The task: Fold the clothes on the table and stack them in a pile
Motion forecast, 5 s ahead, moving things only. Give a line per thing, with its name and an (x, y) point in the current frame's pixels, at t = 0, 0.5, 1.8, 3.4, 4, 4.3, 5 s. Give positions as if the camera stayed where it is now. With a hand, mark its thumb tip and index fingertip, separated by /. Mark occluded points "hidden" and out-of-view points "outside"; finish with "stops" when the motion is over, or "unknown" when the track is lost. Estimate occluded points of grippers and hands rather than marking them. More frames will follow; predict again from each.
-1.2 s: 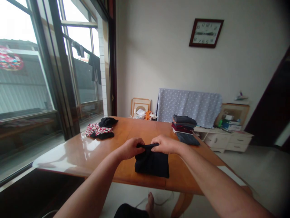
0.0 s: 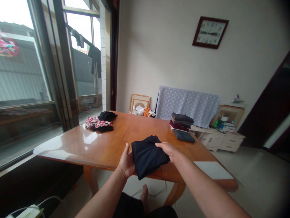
dark navy garment: (149, 157) (149, 157) (149, 156) (186, 132) (186, 133) stops
left hand: (132, 144)/(144, 148) (139, 143)/(138, 141) (141, 149)/(138, 147) (181, 129)/(180, 125) (182, 131)/(182, 127) (183, 131)/(182, 126) (182, 132)/(180, 128)

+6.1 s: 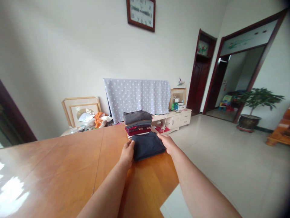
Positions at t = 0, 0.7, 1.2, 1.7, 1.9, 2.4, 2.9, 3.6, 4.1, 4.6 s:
dark navy garment: (148, 146) (140, 141) (93, 215) outside outside outside outside outside outside outside
left hand: (136, 141)/(134, 140) (131, 142)/(127, 131) outside/(74, 198) outside outside outside outside unknown
right hand: (157, 135)/(156, 135) (150, 135)/(152, 124) (115, 189)/(117, 169) outside outside outside outside outside outside unknown

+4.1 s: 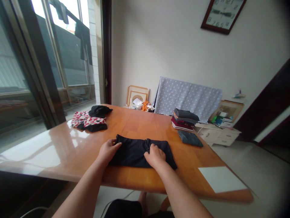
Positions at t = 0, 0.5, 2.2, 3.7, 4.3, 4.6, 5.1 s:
dark navy garment: (137, 153) (138, 153) (146, 153) (143, 152) (146, 153) (144, 152) (136, 154)

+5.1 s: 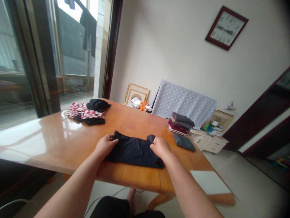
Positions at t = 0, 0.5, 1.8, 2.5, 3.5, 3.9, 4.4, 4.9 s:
dark navy garment: (133, 151) (131, 151) (134, 152) (132, 151) (120, 152) (121, 151) stops
left hand: (118, 140)/(116, 138) (118, 140)/(116, 138) (116, 140)/(117, 139) (111, 136)/(113, 137) (113, 142)/(112, 138) (116, 137)/(114, 140) (115, 144)/(114, 138) (109, 140)/(109, 141)
right hand: (154, 146)/(154, 144) (147, 146)/(148, 146) (155, 149)/(158, 155) (149, 145)/(152, 146) (119, 142)/(122, 142) (127, 134)/(126, 138) (130, 146)/(133, 152) (135, 141)/(134, 144)

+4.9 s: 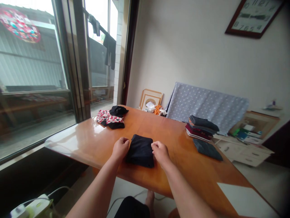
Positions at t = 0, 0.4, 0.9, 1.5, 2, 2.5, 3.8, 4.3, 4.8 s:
dark navy garment: (140, 151) (140, 152) (151, 152) (154, 154) (158, 155) (165, 157) (157, 156) stops
left hand: (130, 142)/(130, 142) (136, 150)/(133, 153) (147, 145)/(147, 148) (151, 156)/(151, 153) (151, 155)/(150, 153) (163, 153)/(162, 152) (179, 154)/(178, 151) (178, 154)/(177, 151) (182, 154)/(182, 149)
right hand: (153, 144)/(152, 147) (145, 143)/(145, 149) (159, 147)/(158, 146) (166, 150)/(169, 151) (186, 153)/(186, 155) (203, 159)/(202, 161) (188, 158)/(188, 160) (183, 154)/(185, 158) (199, 155)/(195, 155)

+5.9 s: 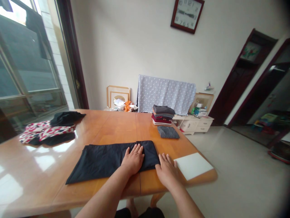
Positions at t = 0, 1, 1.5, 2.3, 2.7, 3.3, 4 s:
dark navy garment: (116, 160) (114, 159) (115, 159) (104, 160) (109, 163) (104, 160) (105, 160)
left hand: (144, 156)/(144, 148) (138, 160)/(140, 156) (138, 169)/(140, 163) (104, 152)/(117, 156) (95, 154)/(102, 154) (108, 176)/(115, 167) (110, 171)/(108, 177)
right hand: (160, 166)/(160, 155) (152, 150)/(155, 153) (149, 149)/(152, 150) (119, 150)/(121, 151) (116, 148)/(118, 152) (133, 150)/(132, 149) (134, 171)/(129, 171)

